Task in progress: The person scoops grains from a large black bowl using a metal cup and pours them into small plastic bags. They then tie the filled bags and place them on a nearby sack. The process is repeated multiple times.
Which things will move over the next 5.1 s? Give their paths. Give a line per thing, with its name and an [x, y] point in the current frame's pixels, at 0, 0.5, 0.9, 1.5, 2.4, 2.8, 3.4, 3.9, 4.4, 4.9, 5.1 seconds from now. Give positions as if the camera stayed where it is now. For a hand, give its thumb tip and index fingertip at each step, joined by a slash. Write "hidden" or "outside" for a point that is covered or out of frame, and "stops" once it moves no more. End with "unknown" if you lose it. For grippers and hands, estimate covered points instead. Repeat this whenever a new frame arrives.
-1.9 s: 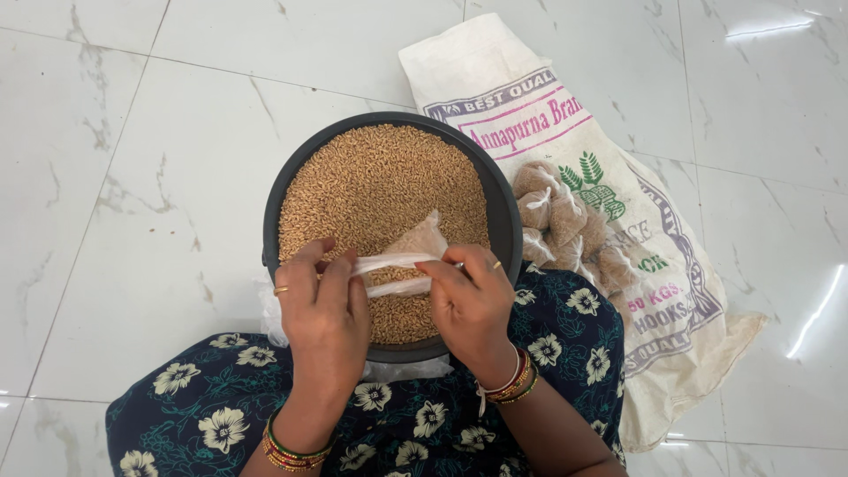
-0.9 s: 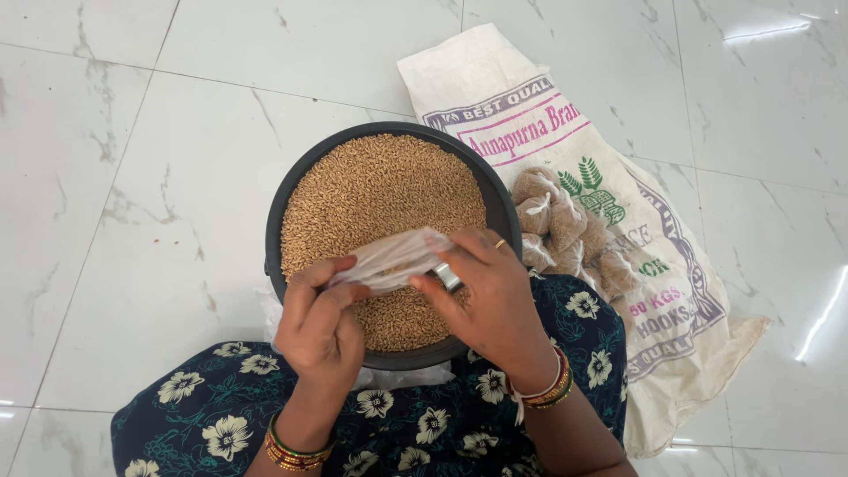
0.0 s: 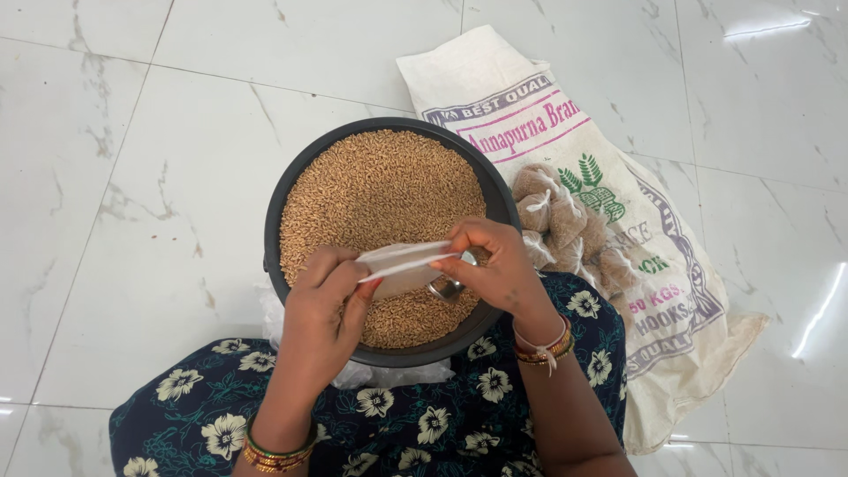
small plastic bag of grain: [403, 266] [410, 267] [394, 285] [393, 284] [404, 283] [420, 248] [415, 318] [421, 318] [405, 295] [396, 288] [403, 280]
left hand: [373, 278]/[369, 272] [371, 283]/[370, 276] [347, 262]/[349, 262] [361, 280]/[363, 249] [365, 284]/[358, 291] [425, 306]/[418, 308] [403, 298]/[402, 280] [401, 291]/[405, 283] [390, 283]/[391, 278] [404, 300]/[396, 260] [405, 295]/[396, 268]
right hand: [435, 265]/[447, 261] [450, 258]/[458, 257] [432, 243]/[435, 238] [435, 265]/[413, 247] [449, 254]/[443, 254] [459, 244]/[446, 245] [421, 302]/[429, 306] [410, 321]/[435, 310] [410, 299]/[423, 299] [414, 282]/[414, 263] [415, 285]/[414, 279]

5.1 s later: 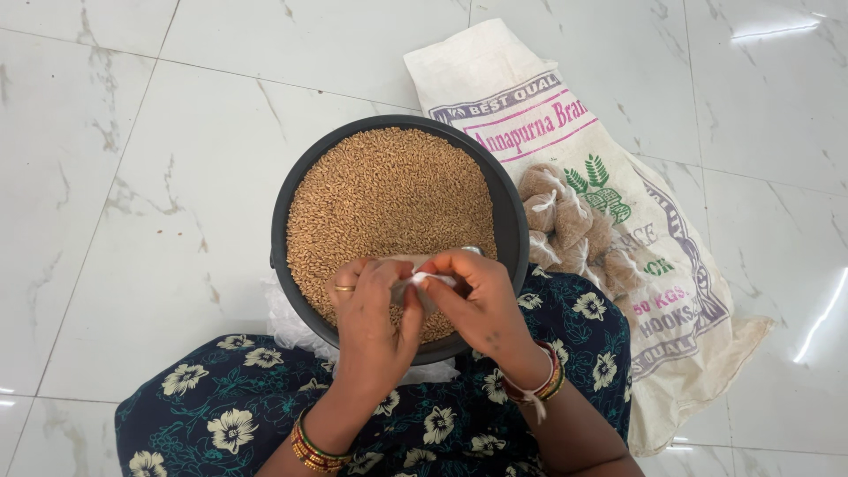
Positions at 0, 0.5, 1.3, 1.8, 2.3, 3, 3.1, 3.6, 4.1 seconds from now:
small plastic bag of grain: [412, 276] [412, 286] [416, 272] [423, 269] [421, 267] [436, 295] [491, 255] [611, 252] hidden
left hand: [415, 291]/[407, 264] [408, 294]/[408, 290] [405, 296]/[407, 285] [394, 279]/[389, 276] [404, 292]/[403, 283] [417, 300]/[406, 294] [410, 297]/[398, 291] [397, 286]/[386, 283] [449, 393]/[457, 377]
right hand: [424, 281]/[423, 275] [440, 292]/[433, 313] [441, 299]/[434, 285] [468, 276]/[461, 265] [463, 260]/[463, 259] [457, 294]/[466, 288] [531, 250]/[536, 248] [633, 227]/[642, 228] [558, 186]/[565, 186]

